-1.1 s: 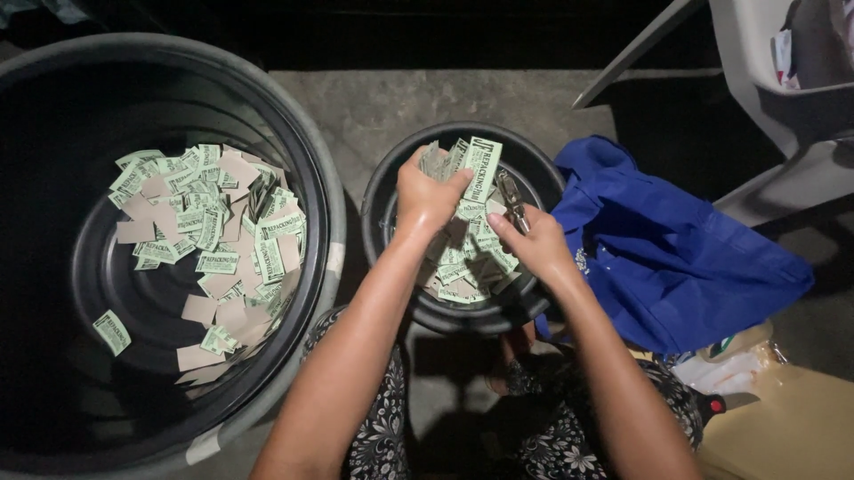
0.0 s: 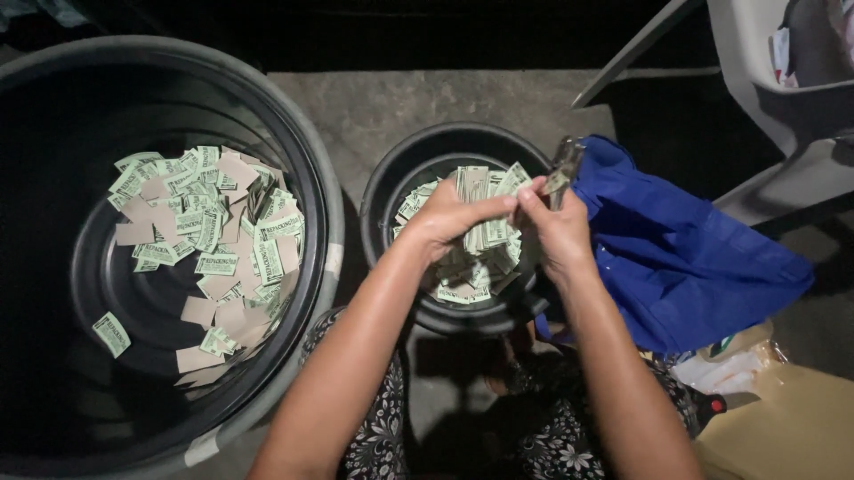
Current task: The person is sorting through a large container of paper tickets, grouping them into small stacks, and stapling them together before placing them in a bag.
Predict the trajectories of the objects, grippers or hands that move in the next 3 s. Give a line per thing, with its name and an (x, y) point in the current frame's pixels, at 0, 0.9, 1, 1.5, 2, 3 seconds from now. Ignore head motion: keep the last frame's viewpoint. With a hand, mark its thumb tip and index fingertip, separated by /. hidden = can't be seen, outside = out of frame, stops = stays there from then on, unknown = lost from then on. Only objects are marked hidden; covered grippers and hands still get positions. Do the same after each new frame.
bunch of green paper tickets: (486, 203) (452, 166) (452, 164) (457, 165) (472, 184) (462, 171)
small metal stapler: (562, 171) (500, 202) (501, 199) (504, 200) (527, 178) (506, 206)
left hand: (522, 204)/(501, 189) (472, 170)/(446, 157) (471, 170)/(445, 156) (473, 170)/(445, 165) (498, 186)/(486, 182) (483, 188)/(446, 168)
right hand: (522, 188)/(527, 189) (476, 213)/(488, 218) (482, 211)/(492, 220) (475, 216)/(491, 229) (486, 206)/(506, 191) (489, 221)/(502, 234)

